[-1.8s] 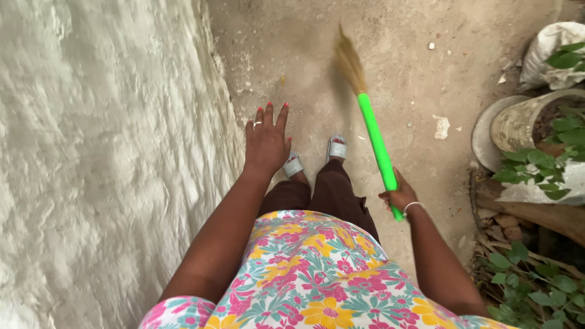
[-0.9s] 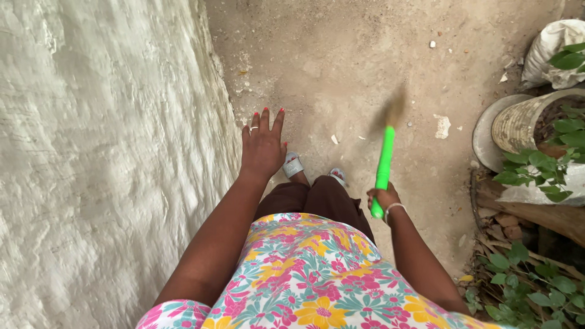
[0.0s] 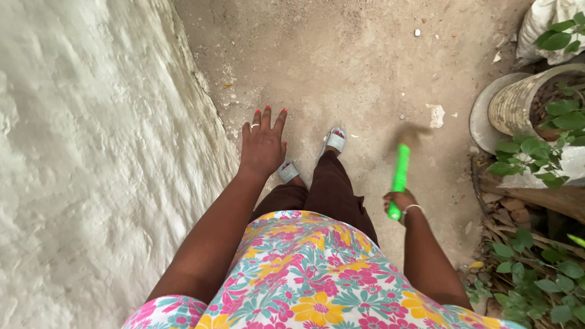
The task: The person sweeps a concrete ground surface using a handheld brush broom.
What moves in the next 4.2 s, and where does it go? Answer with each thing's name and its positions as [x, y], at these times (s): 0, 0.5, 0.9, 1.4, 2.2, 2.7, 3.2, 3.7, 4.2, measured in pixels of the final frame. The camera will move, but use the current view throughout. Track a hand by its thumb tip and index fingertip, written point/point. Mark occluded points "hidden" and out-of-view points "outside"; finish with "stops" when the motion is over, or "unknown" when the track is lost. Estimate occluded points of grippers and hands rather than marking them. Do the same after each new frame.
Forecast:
grass broom with green handle: [402, 164] [406, 116] [397, 121] [440, 106] [439, 93] [359, 92] [454, 106] [360, 80] [421, 111]
left hand: [284, 144]/[282, 109] [312, 110]/[311, 72] [314, 101]/[312, 62] [326, 96]/[323, 56] [335, 90]/[334, 50] [335, 90]/[334, 50] [336, 90]/[334, 51] [336, 90]/[335, 50] [332, 93]/[328, 54]
right hand: [382, 195]/[386, 191] [404, 190]/[417, 167] [392, 165]/[399, 150] [429, 162]/[433, 149] [430, 158]/[447, 134] [400, 151]/[398, 119] [426, 139]/[434, 134] [397, 143]/[399, 110] [408, 147]/[413, 138]

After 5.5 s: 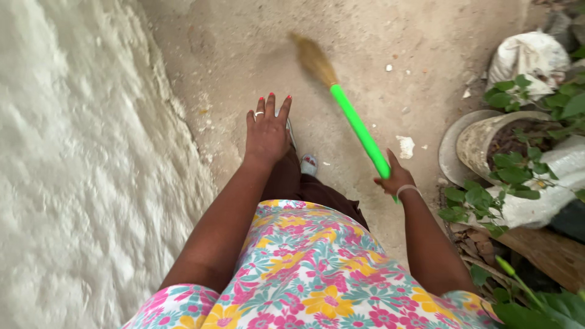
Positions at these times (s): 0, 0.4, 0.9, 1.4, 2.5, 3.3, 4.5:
grass broom with green handle: [353, 116] [418, 152] [330, 76] [404, 125] [362, 91] [421, 122] [378, 56]
left hand: [285, 132]/[286, 98] [301, 104]/[308, 66] [286, 59]/[293, 19] [276, 42]/[282, 1] [281, 36]/outside [288, 33]/outside [347, 3]/outside
right hand: [375, 181]/[390, 150] [394, 163]/[400, 167] [363, 144]/[374, 117] [380, 133]/[382, 140] [360, 147]/[372, 124] [390, 137]/[395, 139] [390, 111]/[395, 91]

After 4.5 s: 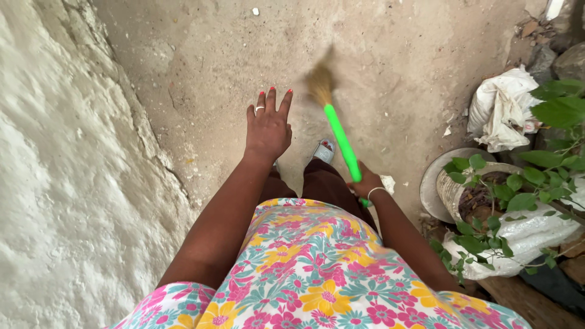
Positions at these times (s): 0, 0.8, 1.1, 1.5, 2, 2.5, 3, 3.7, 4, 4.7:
grass broom with green handle: [338, 131] [366, 118] [360, 104] [409, 132] [356, 122] [365, 175] [374, 201] [391, 177] [409, 202] [411, 193]
left hand: [286, 126]/[287, 91] [293, 127]/[294, 90] [296, 125]/[295, 88] [289, 132]/[286, 95] [291, 134]/[291, 98] [271, 157]/[276, 125] [270, 156]/[275, 128] [301, 154]/[309, 127] [308, 158]/[318, 131] [326, 152]/[337, 124]
right hand: [350, 186]/[356, 163] [359, 167]/[367, 155] [389, 171]/[399, 143] [388, 156]/[394, 158] [380, 188]/[394, 163] [359, 217]/[363, 221] [346, 245]/[370, 237] [361, 229]/[385, 220] [383, 236]/[407, 232] [381, 249]/[406, 242]

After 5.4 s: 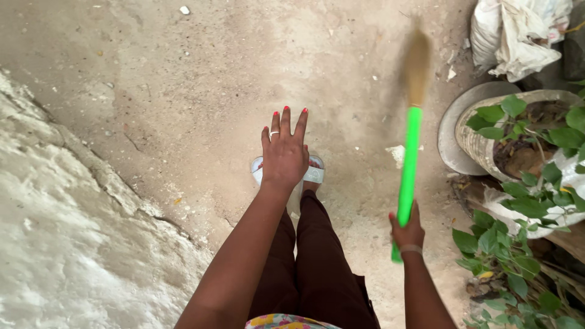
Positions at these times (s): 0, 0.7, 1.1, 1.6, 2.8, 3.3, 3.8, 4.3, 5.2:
grass broom with green handle: [411, 144] [399, 131] [329, 151] [392, 140] [310, 137] [235, 149] [249, 203] [302, 147] [259, 139]
left hand: [302, 149]/[303, 110] [279, 155]/[273, 118] [275, 162]/[269, 127] [275, 163]/[269, 127] [242, 177]/[224, 144] [225, 182]/[203, 153] [224, 181]/[199, 152] [221, 187]/[195, 159] [217, 185]/[191, 156]
right hand: [390, 216]/[415, 203] [380, 202]/[400, 186] [342, 226]/[357, 196] [373, 182]/[383, 170] [315, 229]/[332, 191] [280, 228]/[280, 182] [268, 257]/[271, 211] [304, 218]/[324, 181] [270, 208]/[278, 173]

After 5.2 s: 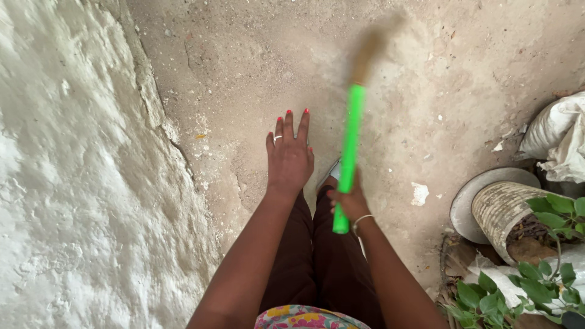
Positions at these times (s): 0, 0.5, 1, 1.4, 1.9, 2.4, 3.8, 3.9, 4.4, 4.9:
grass broom with green handle: [352, 123] [378, 127] [328, 105] [356, 110] [363, 123] [316, 114] [362, 129] [344, 119] [382, 138] [380, 169]
left hand: [308, 150]/[304, 110] [306, 150]/[301, 111] [297, 154]/[295, 114] [297, 156]/[294, 118] [295, 146]/[289, 107] [292, 144]/[286, 104] [262, 153]/[250, 117] stops
right hand: [331, 192]/[349, 163] [350, 206]/[378, 176] [338, 200]/[356, 159] [335, 175]/[357, 147] [338, 210]/[360, 178] [315, 202]/[334, 162] [395, 172]/[404, 150] [382, 177]/[393, 155] [421, 175]/[423, 148] [424, 210]/[429, 187]

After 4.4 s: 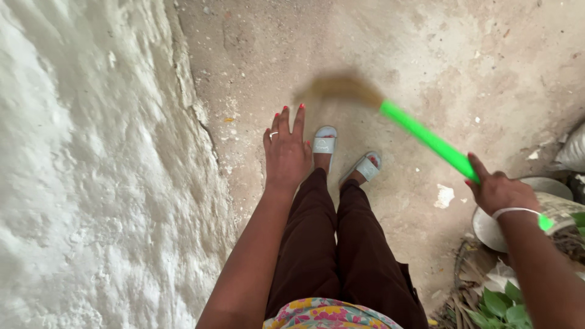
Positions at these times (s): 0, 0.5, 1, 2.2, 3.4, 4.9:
grass broom with green handle: [426, 136] [417, 168] [367, 164] [318, 130] [279, 109] [357, 55]
left hand: [306, 145]/[299, 106] [308, 143]/[300, 104] [316, 148]/[313, 108] [302, 154]/[294, 119] [281, 155]/[271, 120] [292, 157]/[282, 121]
right hand: [465, 177]/[470, 150] [463, 214]/[469, 190] [412, 217]/[416, 189] [367, 192]/[373, 166] [332, 166]/[328, 136] [380, 124]/[392, 93]

